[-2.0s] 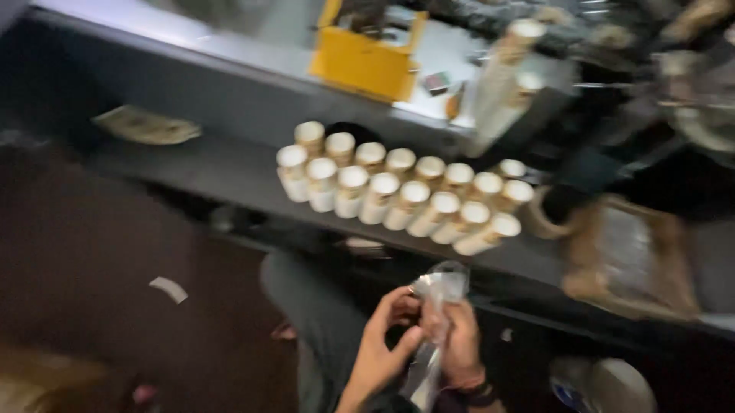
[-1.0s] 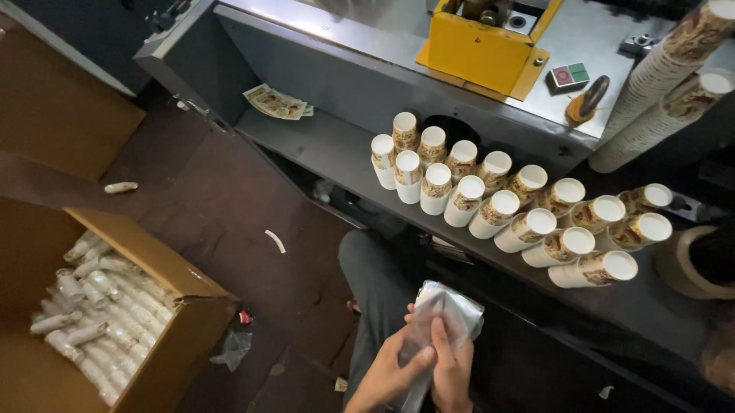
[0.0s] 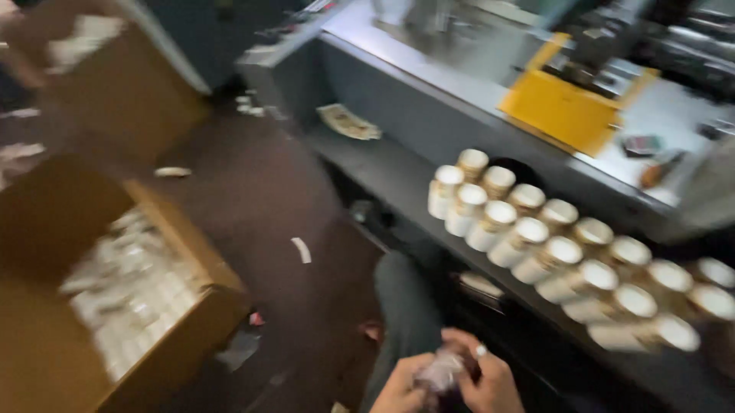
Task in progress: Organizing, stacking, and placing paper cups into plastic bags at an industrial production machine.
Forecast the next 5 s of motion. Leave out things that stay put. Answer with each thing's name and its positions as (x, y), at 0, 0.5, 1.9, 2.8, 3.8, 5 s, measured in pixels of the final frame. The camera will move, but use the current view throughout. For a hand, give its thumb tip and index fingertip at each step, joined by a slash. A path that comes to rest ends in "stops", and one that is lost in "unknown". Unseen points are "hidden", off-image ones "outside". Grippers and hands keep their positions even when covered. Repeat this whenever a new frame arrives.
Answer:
bunch of clear plastic bags: (439, 379) hidden (543, 374) (429, 382) (374, 379) (413, 394)
clear plastic bag: hidden (488, 393) outside outside hidden hidden
right hand: (461, 367)/(448, 344) (532, 371)/(525, 374) outside (487, 386)/(468, 390) (421, 378)/(418, 360) (460, 394)/(444, 393)

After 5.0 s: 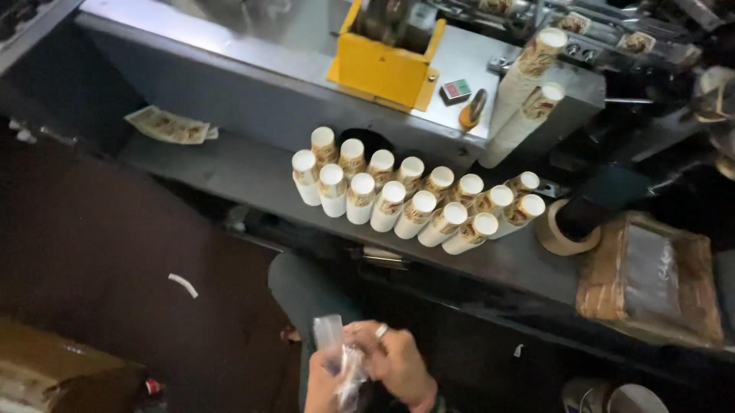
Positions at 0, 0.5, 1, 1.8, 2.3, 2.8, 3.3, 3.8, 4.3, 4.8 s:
bunch of clear plastic bags: (330, 350) (331, 350) (394, 311) (385, 316) (373, 325) (359, 335) (344, 345) (327, 336) (337, 339) hidden
clear plastic bag: (351, 379) (365, 381) (434, 359) (391, 364) hidden hidden hidden hidden hidden hidden
clear plastic bag: hidden hidden hidden hidden hidden hidden hidden (364, 377) (367, 360) (404, 380)
stack of paper cups: (471, 234) (471, 234) (471, 234) (375, 374) (350, 370) hidden hidden hidden hidden hidden
left hand: (358, 349)/(362, 339) (364, 366)/(367, 368) (421, 331)/(420, 339) (399, 323)/(399, 326) unknown
right hand: (365, 331)/(351, 336) (388, 349)/(389, 367) (466, 330)/(459, 332) (424, 302)/(416, 306) (354, 341)/(344, 336) (384, 311)/(373, 312) (364, 339)/(364, 333) (388, 340)/(373, 347) (398, 312)/(387, 326) (410, 389)/(402, 385)

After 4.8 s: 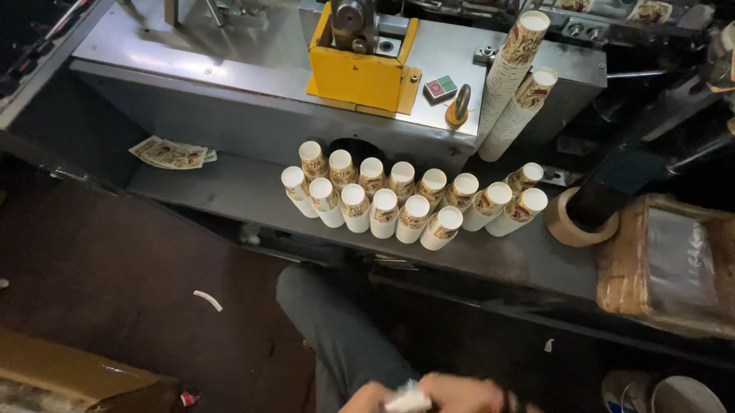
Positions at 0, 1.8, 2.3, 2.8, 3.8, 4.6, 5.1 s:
bunch of clear plastic bags: hidden hidden (351, 362) (337, 355) (351, 350) (355, 351) (396, 337)
clear plastic bag: hidden hidden hidden hidden outside (346, 379) (368, 329)
right hand: (413, 408)/(406, 403) (357, 350)/(350, 337) outside/(423, 402) (345, 398)/(361, 350) (396, 347)/(394, 353) (412, 334)/(401, 315) (439, 321)/(434, 333)

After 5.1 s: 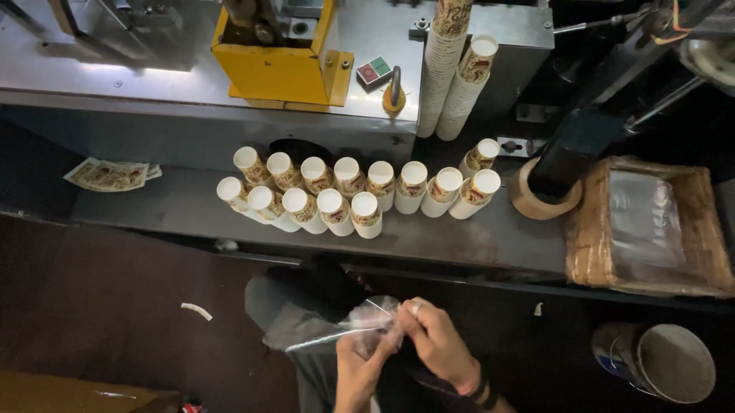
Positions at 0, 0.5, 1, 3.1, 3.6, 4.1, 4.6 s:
bunch of clear plastic bags: (365, 333) (382, 338) (417, 328) (287, 386) (316, 360) (298, 360) (383, 360)
clear plastic bag: (333, 330) (404, 362) (457, 358) hidden hidden hidden hidden
clear plastic bag: hidden hidden hidden hidden (335, 386) (273, 389) (388, 396)
left hand: (391, 337)/(389, 321) (398, 340)/(395, 343) (437, 338)/(434, 346) (296, 344)/(307, 349) (327, 369)/(335, 374) (335, 363)/(343, 356) (376, 375)/(382, 354)
right hand: (402, 313)/(399, 325) (430, 315)/(430, 338) (469, 336)/(466, 337) (296, 405)/(291, 388) (331, 376)/(334, 383) (339, 355)/(332, 343) (384, 378)/(380, 378)

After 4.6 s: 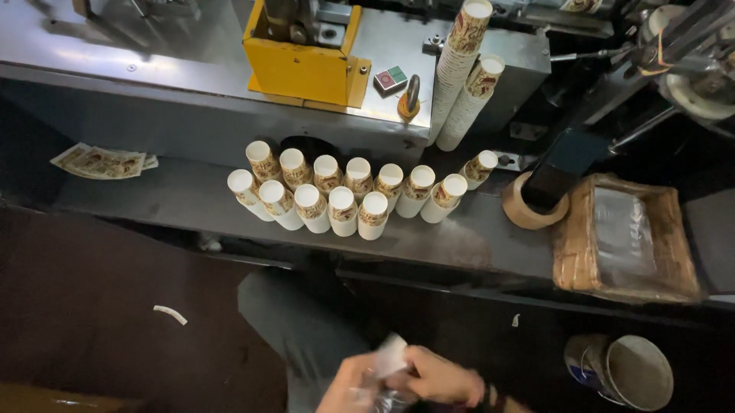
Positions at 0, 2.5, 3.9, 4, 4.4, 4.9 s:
bunch of clear plastic bags: (385, 361) (257, 378) (352, 347) stops
short stack of paper cups: (479, 169) (514, 125) hidden hidden hidden hidden
tall stack of paper cups: (470, 103) (470, 103) (402, 213) (402, 212) (405, 210) (395, 228)
left hand: (377, 378)/(382, 357) (279, 398)/(301, 387) (354, 314)/(368, 314) stops
right hand: (389, 378)/(383, 379) (479, 140)/(516, 112) (376, 239)/(395, 217) (378, 238)/(397, 217) (383, 233)/(398, 203) (420, 248)/(440, 230)

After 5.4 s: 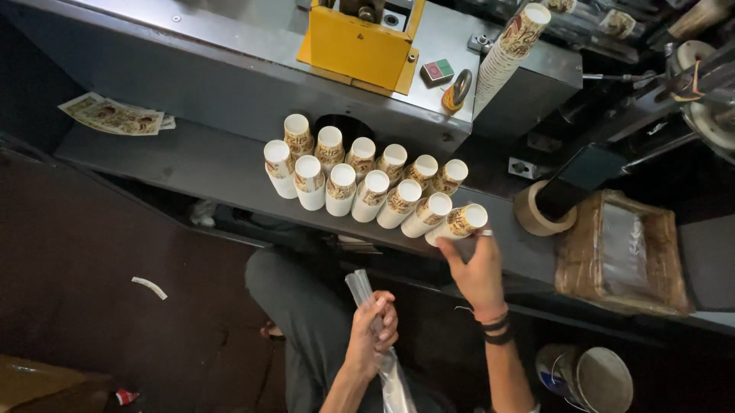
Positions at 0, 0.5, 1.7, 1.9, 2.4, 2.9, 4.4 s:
bunch of clear plastic bags: (377, 333) (380, 328) (380, 343) (375, 345) (322, 336) (345, 326) (392, 275)
clear plastic bag: hidden hidden hidden hidden (428, 357) (344, 368) (441, 330)
stack of paper cups: (456, 226) (453, 227) (457, 228) (457, 228) (457, 228) (457, 228) (431, 298)
left hand: (382, 297)/(392, 300) (367, 291)/(396, 290) (373, 331)/(385, 327) (385, 340)/(379, 327) (353, 336)/(349, 332) (375, 331)/(380, 325) (413, 273)/(423, 272)
right hand: (436, 241)/(457, 225) (464, 222)/(488, 189) (398, 320)/(386, 306) (391, 316)/(390, 305) (484, 314)/(481, 308) (397, 308)/(382, 304) (450, 253)/(451, 251)

